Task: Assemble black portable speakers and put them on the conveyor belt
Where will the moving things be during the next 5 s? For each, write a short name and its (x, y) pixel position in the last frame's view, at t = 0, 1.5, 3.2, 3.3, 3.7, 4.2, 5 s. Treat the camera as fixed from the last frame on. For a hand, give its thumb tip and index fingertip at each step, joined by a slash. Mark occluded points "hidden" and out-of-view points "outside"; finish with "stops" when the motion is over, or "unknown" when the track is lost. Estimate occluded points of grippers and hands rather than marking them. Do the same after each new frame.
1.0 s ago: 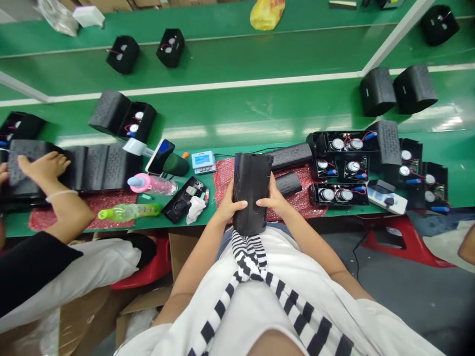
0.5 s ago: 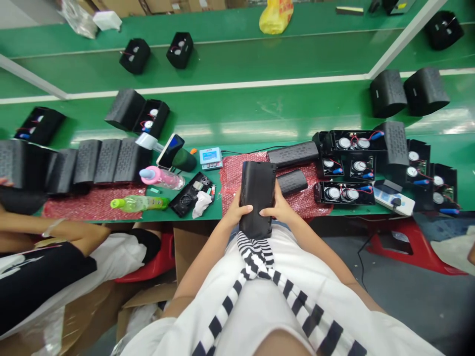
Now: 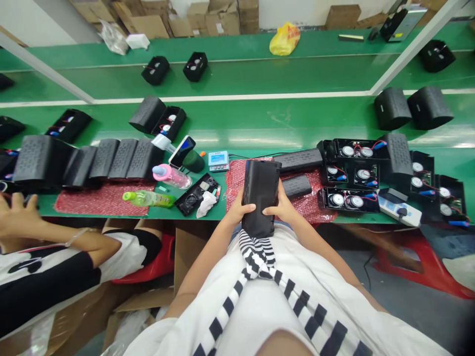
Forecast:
black portable speaker: (260, 198) (259, 182) (277, 98) (276, 99) (282, 109) (294, 104) (294, 104)
black portable speaker: (295, 187) (295, 187) (283, 186) (284, 192) (291, 196) (288, 199) (243, 195)
left hand: (256, 206)/(252, 182) (252, 205)/(250, 184) (267, 178)/(266, 170) (278, 186)/(276, 174) (288, 196)/(286, 180) (286, 203)/(281, 186) (241, 195)/(237, 191)
right hand: (262, 210)/(274, 172) (260, 207)/(272, 174) (290, 112)/(286, 117) (284, 107)/(286, 112) (288, 114)/(288, 122) (312, 161)/(312, 162) (291, 169)/(286, 147)

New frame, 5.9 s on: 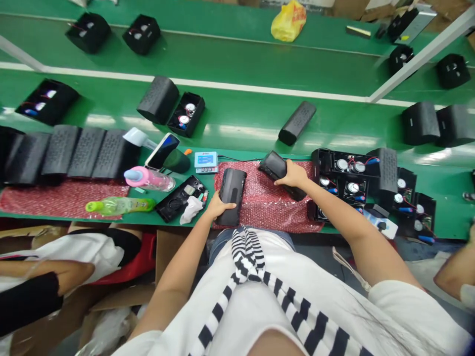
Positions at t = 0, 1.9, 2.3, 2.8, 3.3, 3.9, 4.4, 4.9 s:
black portable speaker: (231, 197) hidden (241, 199) stops
black portable speaker: (284, 175) (264, 199) stops
right hand: (275, 183)/(284, 165) (265, 195)/(269, 192) (265, 195)/(268, 192) (264, 195)/(268, 193) (265, 195)/(269, 193) (264, 195)/(269, 193) (264, 195)/(269, 193) (271, 190)/(272, 186)

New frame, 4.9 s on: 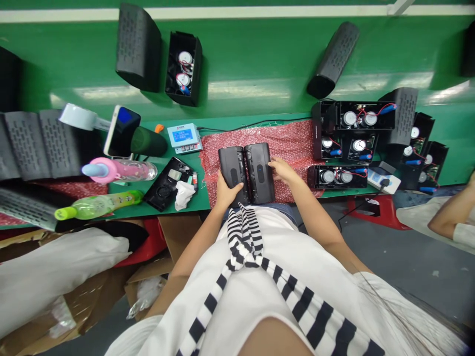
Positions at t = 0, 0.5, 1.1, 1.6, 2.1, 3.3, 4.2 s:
black portable speaker: (234, 175) (227, 172) (223, 169) (237, 173) (236, 176) (246, 152) (246, 152)
black portable speaker: (260, 173) (261, 171) (256, 173) (274, 170) (261, 174) (274, 148) (274, 148)
open speaker body with drivers and wires: (184, 68) (184, 68) (184, 68) (184, 68) (184, 68) (258, 186) (259, 171)
left hand: (241, 184)/(221, 167) (239, 184)/(213, 166) (238, 180)/(213, 159) (245, 180)/(239, 164) (232, 164)/(212, 147) (243, 209)/(226, 160) (256, 201)/(243, 154)
right hand: (266, 163)/(266, 158) (254, 177)/(271, 147) (261, 183)/(250, 191) (276, 185)/(280, 169) (258, 183)/(271, 166) (252, 206)/(269, 194) (266, 195)/(276, 184)

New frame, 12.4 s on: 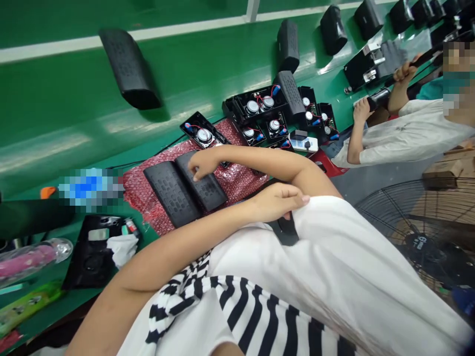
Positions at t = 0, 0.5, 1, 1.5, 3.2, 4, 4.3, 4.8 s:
black speaker cover panel: hidden hidden hidden hidden (204, 267) (180, 183) (212, 154) (208, 118)
black speaker cover panel: hidden hidden hidden hidden (204, 271) (155, 200) (109, 203) (149, 212)
left hand: (311, 202)/(300, 212) (288, 248)/(291, 246) (188, 240)/(213, 224) (170, 250)/(180, 241) (203, 263)/(202, 264) (131, 201)/(141, 196) (100, 202)/(95, 195) (144, 210)/(135, 208)
right hand: (199, 180)/(199, 176) (199, 173)/(199, 173) (203, 216)/(207, 219) (156, 261)/(160, 256) (176, 262)/(179, 258) (189, 198)/(173, 190) (223, 134)/(193, 151) (211, 93)/(193, 118)

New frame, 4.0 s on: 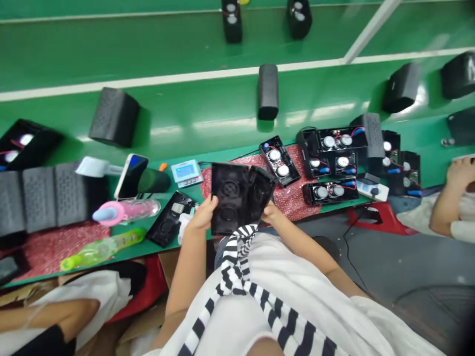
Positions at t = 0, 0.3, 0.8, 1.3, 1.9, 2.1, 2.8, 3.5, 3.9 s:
black speaker cover panel: (258, 195) (289, 178) (294, 146) (251, 176) (276, 157) stops
black speaker cover panel: (229, 199) (200, 189) (214, 203) (212, 199) stops
left hand: (217, 194)/(220, 191) (197, 187)/(193, 180) (212, 200)/(206, 195) (246, 194)/(243, 185) (230, 192)/(224, 184) (221, 198)/(216, 191) (209, 201)/(204, 195) (244, 202)/(248, 189) (318, 335)/(367, 298)
right hand: (263, 211)/(248, 197) (309, 165)/(273, 170) (310, 129)/(279, 142) (250, 179)/(251, 164) (269, 165)/(280, 141) (268, 165)/(281, 143) (268, 161)/(282, 143) stops

